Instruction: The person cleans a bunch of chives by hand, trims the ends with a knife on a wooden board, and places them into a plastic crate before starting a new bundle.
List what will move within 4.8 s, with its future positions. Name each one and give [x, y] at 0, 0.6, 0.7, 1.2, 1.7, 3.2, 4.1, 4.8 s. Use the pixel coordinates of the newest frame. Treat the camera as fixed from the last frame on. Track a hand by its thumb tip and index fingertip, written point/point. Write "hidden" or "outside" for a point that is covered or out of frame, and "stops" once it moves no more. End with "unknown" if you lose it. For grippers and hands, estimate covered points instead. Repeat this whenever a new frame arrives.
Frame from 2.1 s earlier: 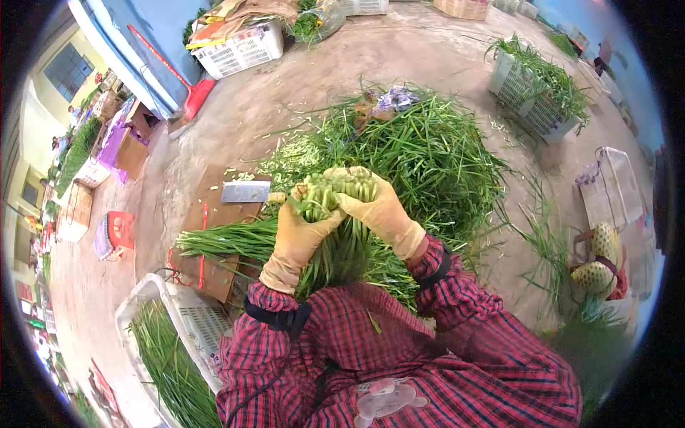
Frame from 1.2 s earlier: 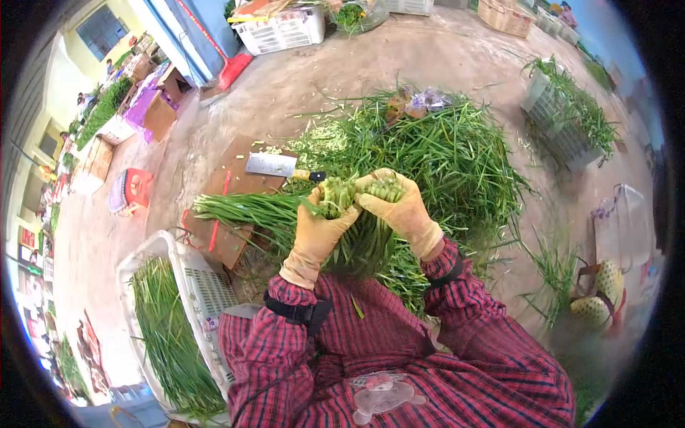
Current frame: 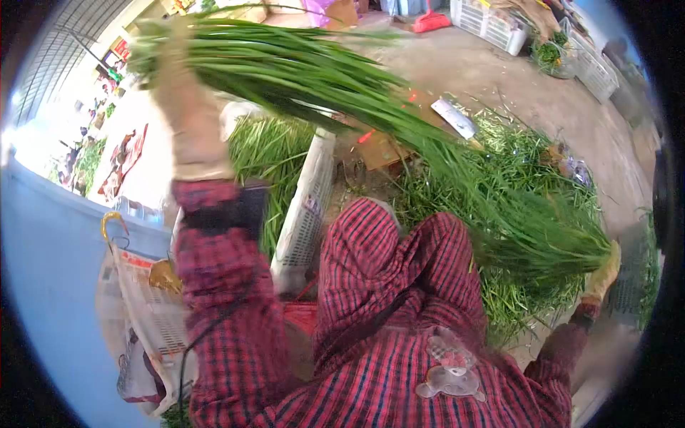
bunch of green chives: [535, 238] [567, 225] [573, 217] [560, 154] [522, 188] [540, 170] [514, 162] [536, 172]
bunch of green chives: [284, 73] [253, 210] [273, 198] [313, 188] stops
left hand: [179, 33]/[175, 21] [284, 265]/[280, 256] [293, 268]/[289, 252] [542, 195]/[547, 189] [490, 125]/[498, 124] [542, 102]/[548, 111] [476, 55]/[482, 85] [525, 75]/[506, 96]
right hand: [614, 249]/[614, 241] [627, 241]/[632, 235] [631, 235]/[638, 229] [624, 198]/[623, 194] [567, 240]/[565, 235] [556, 222]/[551, 215] [561, 238]/[561, 235] [571, 218]/[565, 218]

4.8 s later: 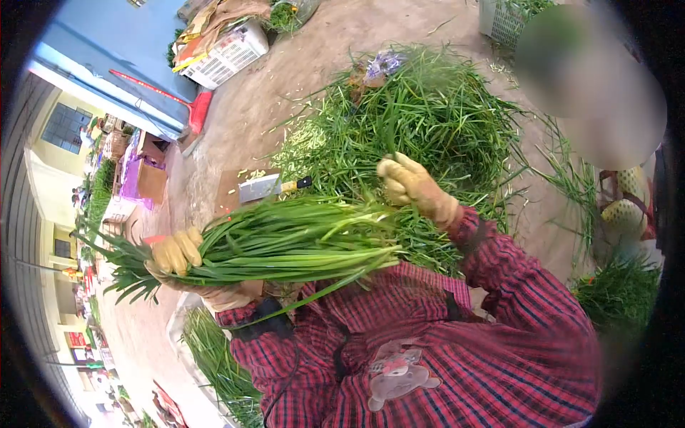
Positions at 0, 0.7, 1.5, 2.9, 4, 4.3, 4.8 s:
bunch of green chives: [273, 242] [279, 255] [264, 225] [256, 212] [245, 209] [262, 207] [267, 225]
left hand: [155, 257]/[179, 268] [152, 252]/[177, 269] [157, 216]/[179, 210] [153, 210]/[168, 202] [163, 228]/[165, 211] [207, 241]/[182, 221] [219, 290]/[186, 283]
right hand: [384, 166]/[379, 174] [380, 239]/[374, 223] [422, 185]/[403, 175] [359, 188]/[350, 189] [406, 175]/[407, 155] [352, 212]/[335, 184] [438, 220]/[437, 211]

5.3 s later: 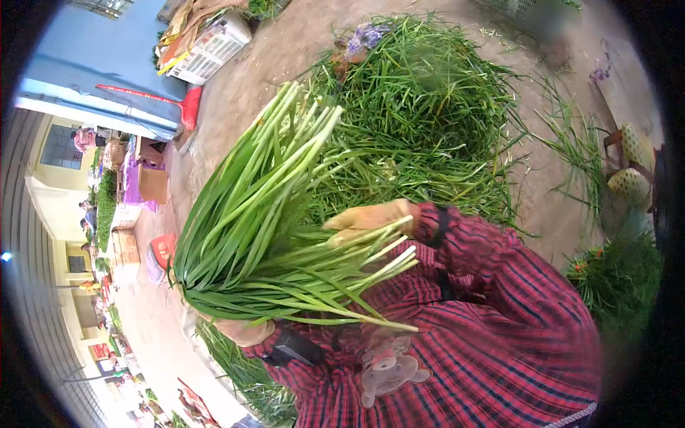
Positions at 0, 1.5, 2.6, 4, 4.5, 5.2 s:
bunch of green chives: [262, 225] [269, 240] [273, 241] [288, 227] [287, 204] [242, 196]
left hand: [237, 291]/[205, 289] [246, 286]/[242, 289] [248, 284]/[246, 285] [190, 259]/[201, 238] [177, 212]/[196, 201] [149, 245]/[160, 217]
right hand: [332, 243]/[327, 238] [348, 240]/[339, 225] [412, 191]/[403, 170] [363, 184]/[345, 173] [382, 194]/[368, 184] [443, 187]/[436, 187]

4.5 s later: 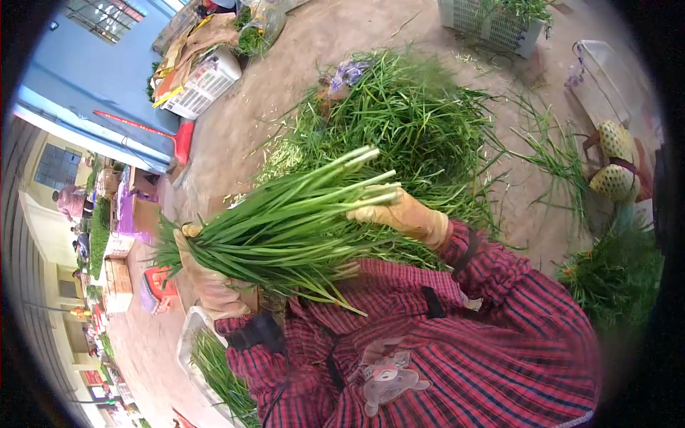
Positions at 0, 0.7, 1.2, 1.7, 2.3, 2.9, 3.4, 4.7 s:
bunch of green chives: [278, 230] [238, 225] [250, 243] [240, 250] [247, 272] [256, 290] [272, 304] [263, 269]
left hand: [181, 236]/[198, 226] [153, 265]/[163, 241] [156, 270]/[170, 260] [171, 285]/[189, 277] [174, 304]/[192, 296] [186, 311]/[205, 304] [179, 308]/[200, 303] [128, 294]/[153, 307]
right hand: [359, 216]/[347, 209] [415, 208]/[409, 209] [348, 250]/[339, 246] [378, 204]/[365, 191] [372, 208]/[368, 206] [354, 227]/[351, 217] [347, 249]/[347, 238] [376, 211]/[377, 218]

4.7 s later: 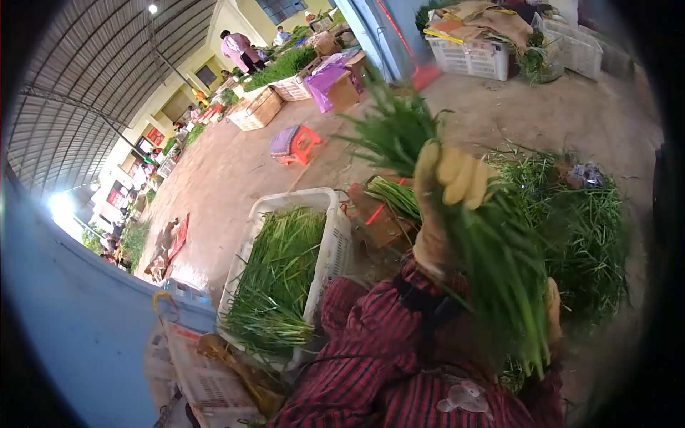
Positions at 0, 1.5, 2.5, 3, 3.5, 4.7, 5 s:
bunch of green chives: [487, 246] [440, 165] [441, 156] [473, 215] [478, 215] [427, 202] [401, 171]
left hand: [428, 143]/[445, 182] [361, 70]/[390, 73] [348, 70]/[368, 74] [421, 108]/[432, 116] [414, 93]/[429, 98] [362, 147]/[350, 118] [325, 136]/[314, 111]
right hand: [545, 289]/[537, 294] [534, 211]/[535, 204] [454, 273]/[447, 267] [501, 339]/[496, 323] [529, 326]/[521, 324] [504, 265]/[491, 275] [506, 282]/[505, 279]

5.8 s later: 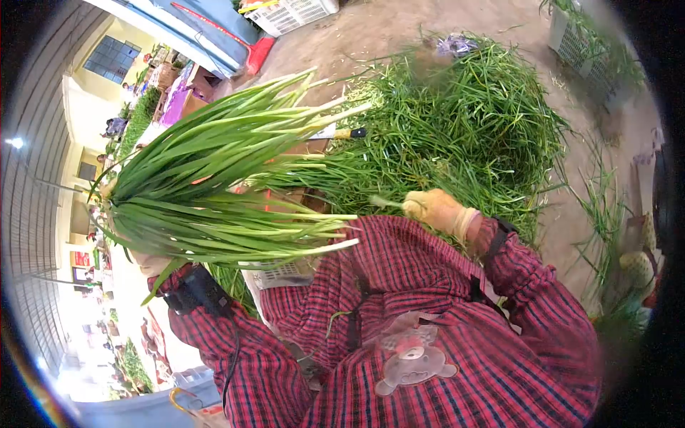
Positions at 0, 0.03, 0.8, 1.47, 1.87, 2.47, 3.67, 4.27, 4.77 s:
bunch of green chives: [214, 180] [215, 181] [219, 176] [221, 208] [202, 220] [276, 252] [314, 207] [326, 216] [338, 239]
left hand: [146, 214]/[126, 206] [146, 214]/[125, 207] [149, 211]/[130, 204] [163, 228]/[142, 213] [111, 228]/[114, 219] [311, 294]/[309, 282] [243, 246]/[259, 242] [231, 251]/[243, 244] [245, 200]/[265, 193]
right hand: [407, 210]/[409, 211] [414, 208]/[416, 207] [365, 209]/[363, 198] [327, 214]/[312, 203] [348, 174]/[340, 176] [283, 204]/[268, 228] [380, 272]/[364, 253] [404, 288]/[385, 273] [417, 295]/[398, 265]

